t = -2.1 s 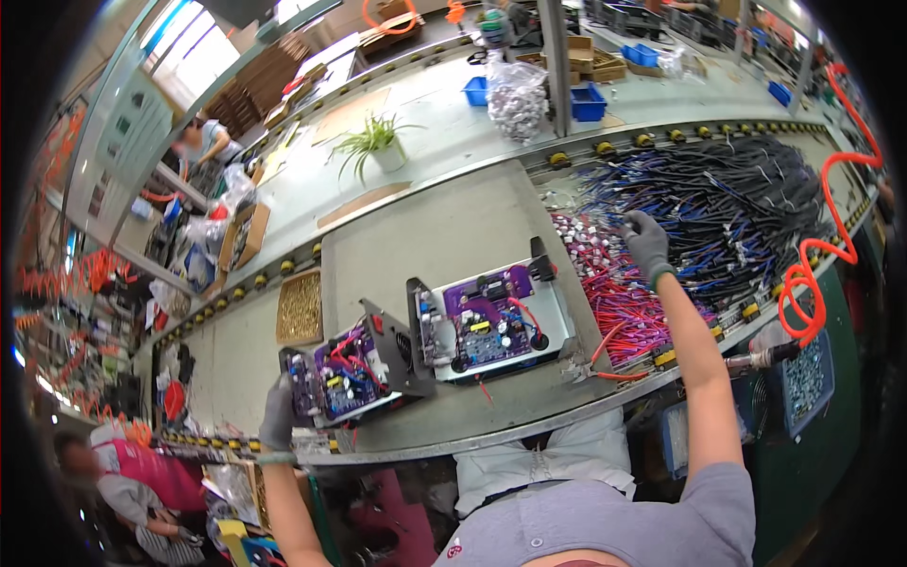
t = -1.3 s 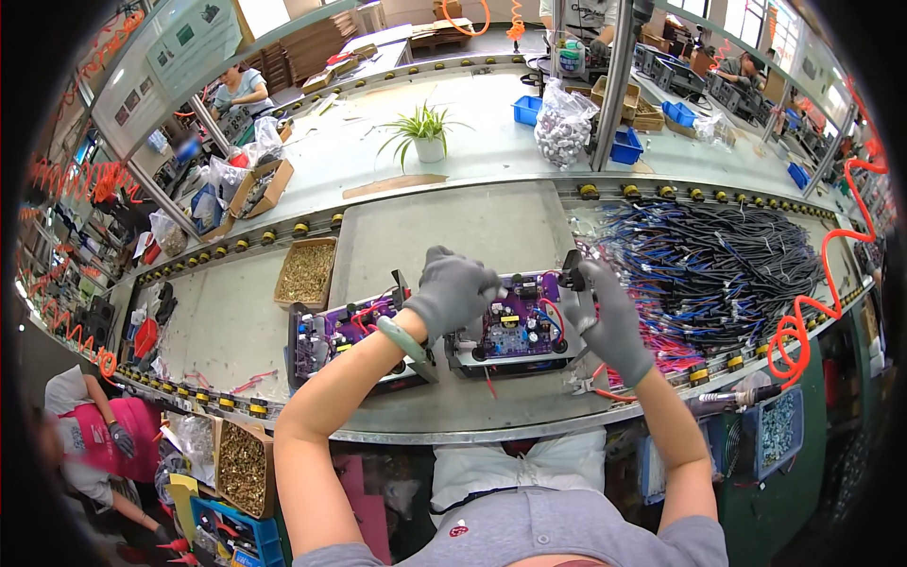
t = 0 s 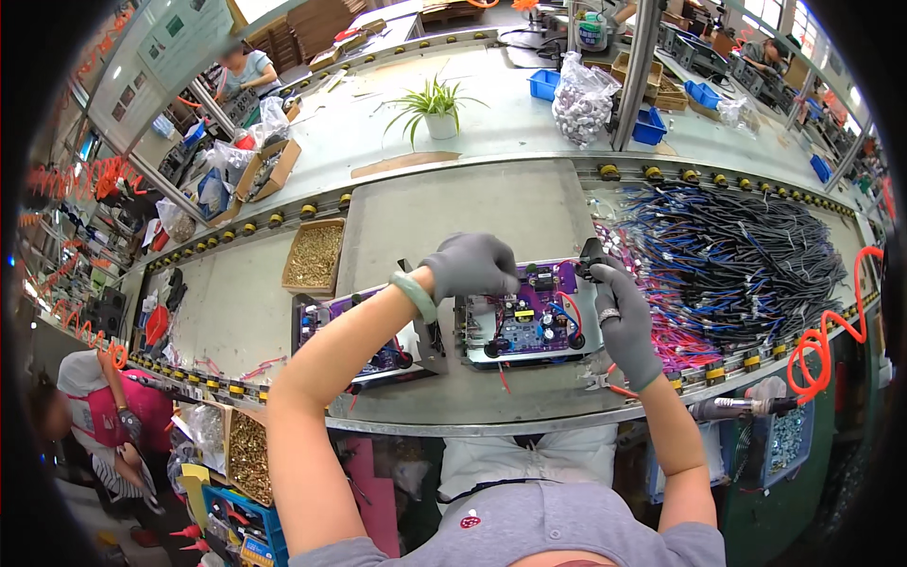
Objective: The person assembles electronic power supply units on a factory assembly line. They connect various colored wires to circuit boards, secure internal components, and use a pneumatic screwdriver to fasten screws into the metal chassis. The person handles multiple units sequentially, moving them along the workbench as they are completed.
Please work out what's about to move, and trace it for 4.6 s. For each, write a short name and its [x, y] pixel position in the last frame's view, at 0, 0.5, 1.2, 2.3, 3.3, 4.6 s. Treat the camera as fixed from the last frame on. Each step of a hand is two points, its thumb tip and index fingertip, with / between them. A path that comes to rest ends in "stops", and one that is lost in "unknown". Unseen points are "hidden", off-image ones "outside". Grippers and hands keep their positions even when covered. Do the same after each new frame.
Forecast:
power supply unit with purple circuit board: [530, 312] [526, 313] [518, 304] [508, 305] [524, 299] [544, 306]
short red wire with purple terminals: hidden hidden hidden hidden [649, 324] [672, 274]
left hand: [515, 285]/[504, 281] [469, 289]/[482, 280] [463, 293]/[441, 295] [453, 294]/[444, 298] [473, 287]/[456, 293] [513, 280]/[509, 243]
right hand: [603, 299]/[598, 269] [500, 290]/[493, 279] [494, 279]/[493, 272] [598, 339]/[633, 308] [645, 321]/[650, 315] [667, 281]/[670, 283]

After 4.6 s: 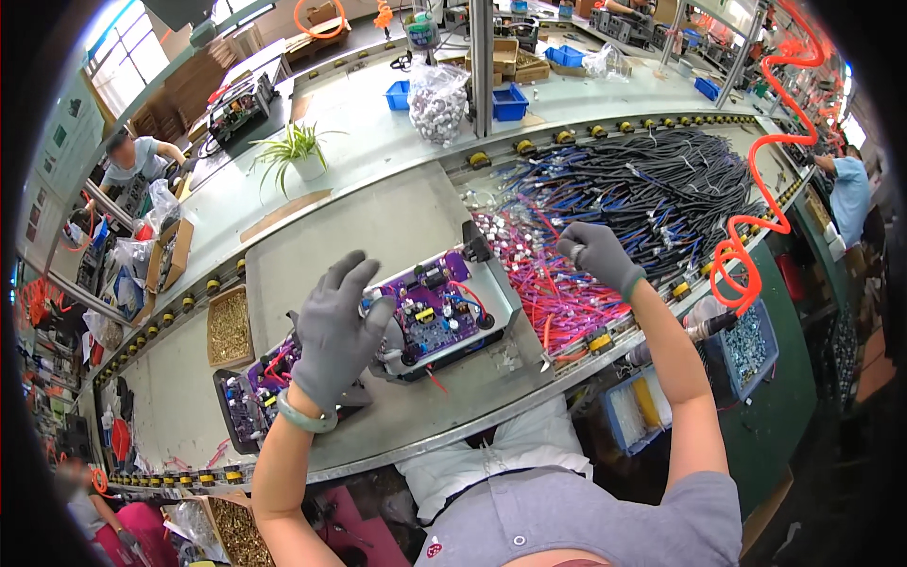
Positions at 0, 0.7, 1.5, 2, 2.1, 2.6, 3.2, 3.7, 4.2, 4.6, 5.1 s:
short red wire with purple terminals: [556, 231] [557, 231] [426, 268] [434, 257] [429, 253] [423, 254] [425, 262] [438, 255] stops
short red wire with purple terminals: [563, 237] [559, 248] [493, 237] [504, 240] [505, 240] [506, 246] [504, 250] [504, 255] [464, 266] [461, 265] [469, 262]
left hand: [385, 299]/[373, 265] [433, 308]/[432, 283] [433, 285]/[431, 282] [442, 280]/[436, 278] [442, 279]/[435, 279] [442, 285]/[435, 285] [439, 283]/[432, 283] [444, 290]/[438, 288] [452, 283]/[447, 283] [446, 267]/[443, 279] [446, 269]/[445, 279]
right hand: [559, 246]/[564, 246] [555, 262]/[557, 269] [472, 263]/[467, 256] [476, 260]/[471, 256] [476, 260]/[472, 257] [477, 264]/[472, 258] [476, 267]/[471, 261] [475, 269]/[469, 260] [464, 281]/[464, 274] stops

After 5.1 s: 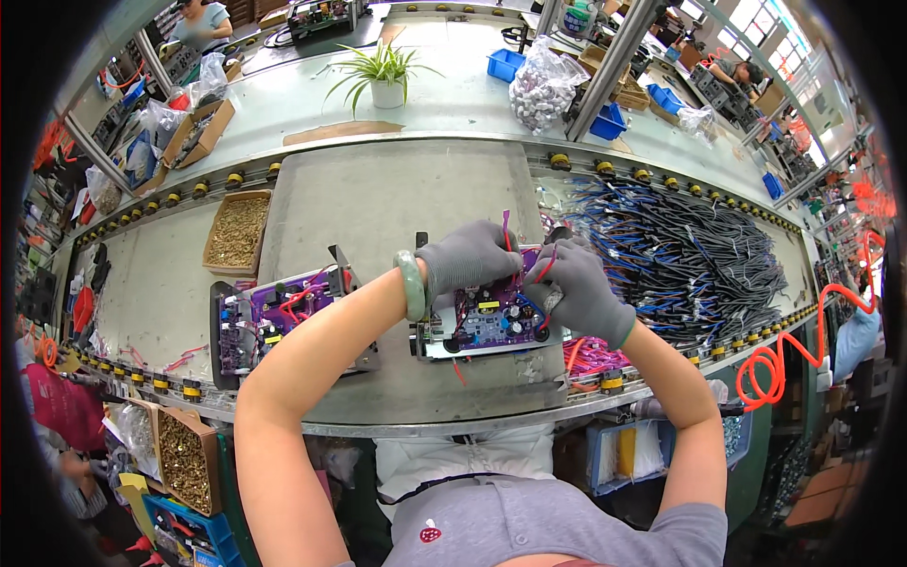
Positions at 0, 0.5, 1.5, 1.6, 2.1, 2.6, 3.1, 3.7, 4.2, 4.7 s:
short red wire with purple terminals: [507, 240] [508, 237] [540, 254] [543, 249] [549, 253] [546, 243] [549, 252] [549, 258] stops
left hand: [517, 263]/[510, 271] [519, 261]/[510, 268] [536, 268]/[536, 265] [553, 266]/[548, 265] [538, 262]/[535, 260] [539, 264]/[535, 261] [541, 267]/[536, 264] [532, 269]/[518, 267] [523, 262]/[511, 264] [528, 260]/[516, 258]
right hand: [531, 288]/[536, 283] [542, 296]/[537, 287] [551, 260]/[553, 254] [560, 255]/[562, 250] [566, 269]/[565, 243] [568, 270]/[563, 246] [568, 274]/[563, 249] [557, 267]/[555, 247] stops

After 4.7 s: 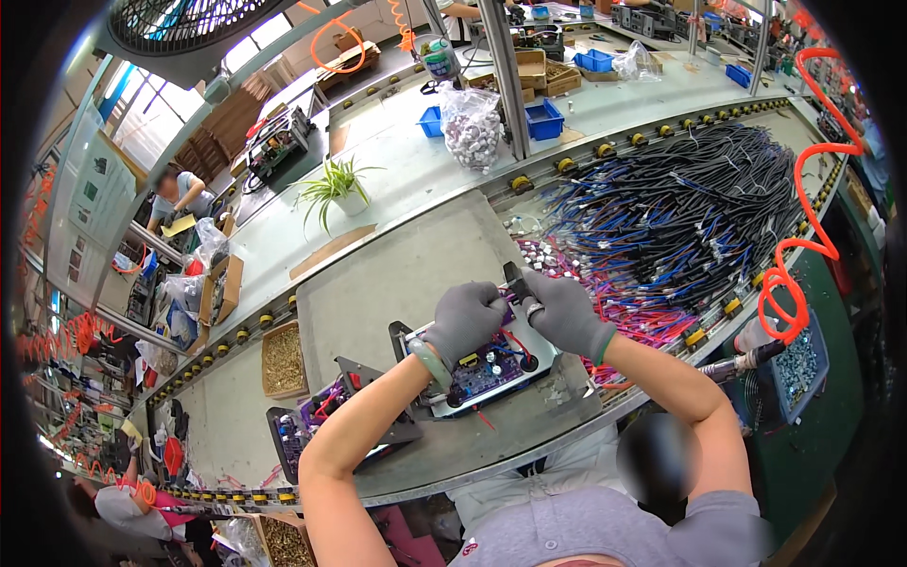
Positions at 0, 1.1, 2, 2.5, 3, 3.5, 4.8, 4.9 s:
power supply unit with purple circuit board: [340, 418] [333, 422] [359, 413] [359, 426] [376, 414] [352, 441] [353, 421] [358, 418]
power supply unit with purple circuit board: [476, 352] [469, 322] [503, 303] stops
short red wire with purple terminals: [506, 298] [482, 276] [518, 262] stops
short red wire with purple terminals: hidden [485, 283] [520, 270] stops
black power cable with blue and brown leads: hidden hidden [660, 229] [667, 231] [530, 293] [456, 421] [475, 383] [482, 381]
left hand: [501, 301]/[495, 303] [339, 471]/[330, 457] [362, 456]/[346, 441] [362, 462]/[343, 446] [376, 466]/[368, 455] [307, 475]/[287, 457] [410, 415]/[404, 405] [400, 422]/[393, 410]
right hand: [532, 299]/[521, 277] [511, 253]/[504, 245] [651, 245]/[648, 228] [663, 235]/[665, 228] [535, 318]/[522, 296] [429, 437]/[405, 417] [437, 391]/[427, 384] [446, 388]/[435, 380]

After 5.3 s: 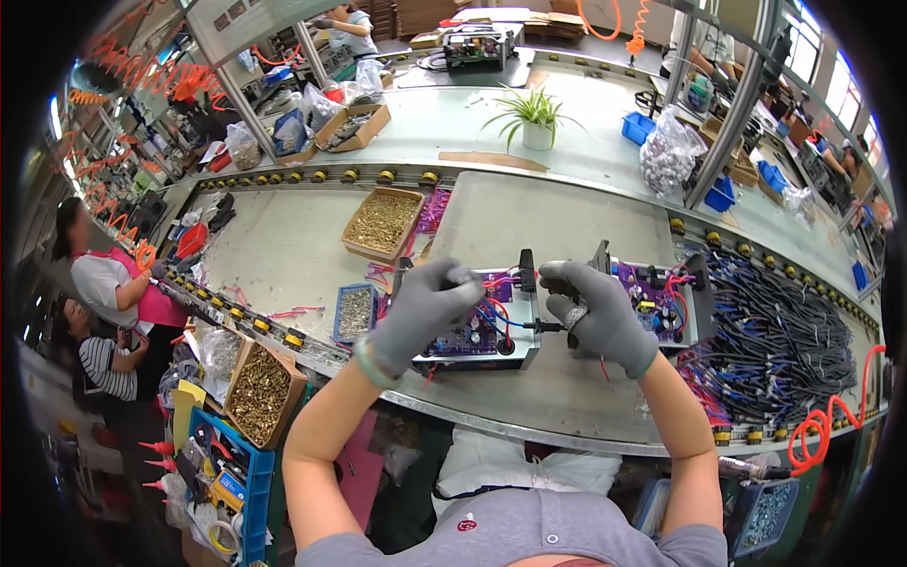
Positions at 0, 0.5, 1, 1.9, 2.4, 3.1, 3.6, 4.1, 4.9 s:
black power cable with blue and brown leads: [554, 327] [557, 325] [555, 326] [535, 327] [533, 326] [533, 328] [551, 324] [536, 325] [635, 357]
left hand: [479, 287]/[480, 291] [513, 269]/[515, 273] [524, 279]/[522, 282] [508, 294]/[503, 294] [505, 297]/[499, 297] [510, 295]/[503, 297] [520, 285]/[508, 289] [499, 288]/[490, 288] [511, 296]/[507, 288]
right hand: [553, 300]/[546, 274] [533, 267]/[528, 247] [543, 273]/[536, 236] [535, 292]/[537, 260] [537, 292]/[538, 259] [535, 296]/[538, 261] [547, 285]/[546, 248] [523, 296]/[527, 260] [529, 296]/[537, 269]

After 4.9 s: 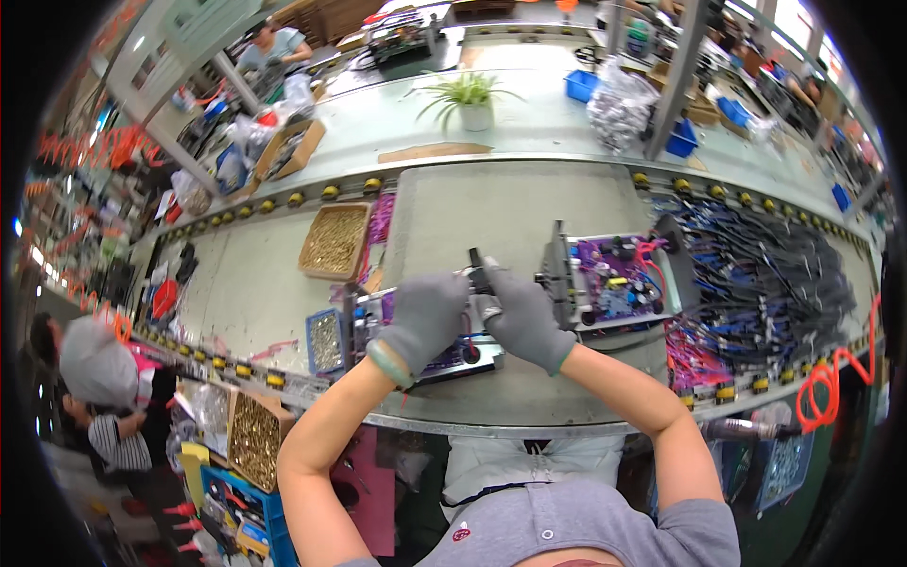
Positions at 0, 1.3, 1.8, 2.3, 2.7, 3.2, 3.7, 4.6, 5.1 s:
black power cable with blue and brown leads: hidden [739, 273] [676, 280] [678, 275] [672, 282] [683, 297] [679, 296] [655, 300] [655, 301]
left hand: [461, 303]/[454, 296] [434, 300]/[423, 300] [652, 269]/[656, 249] [653, 282]/[652, 275] [654, 286]/[651, 275] [658, 236]/[657, 238] [663, 243]/[659, 244] [627, 263]/[620, 262] [627, 265]/[620, 264]
right hand: [478, 300]/[481, 269] [734, 260]/[738, 252] [681, 273]/[680, 261] [682, 277]/[687, 279] [672, 289]/[673, 286] [683, 252]/[683, 228] [681, 245]/[683, 234] [659, 265]/[657, 253] [659, 266]/[657, 250]

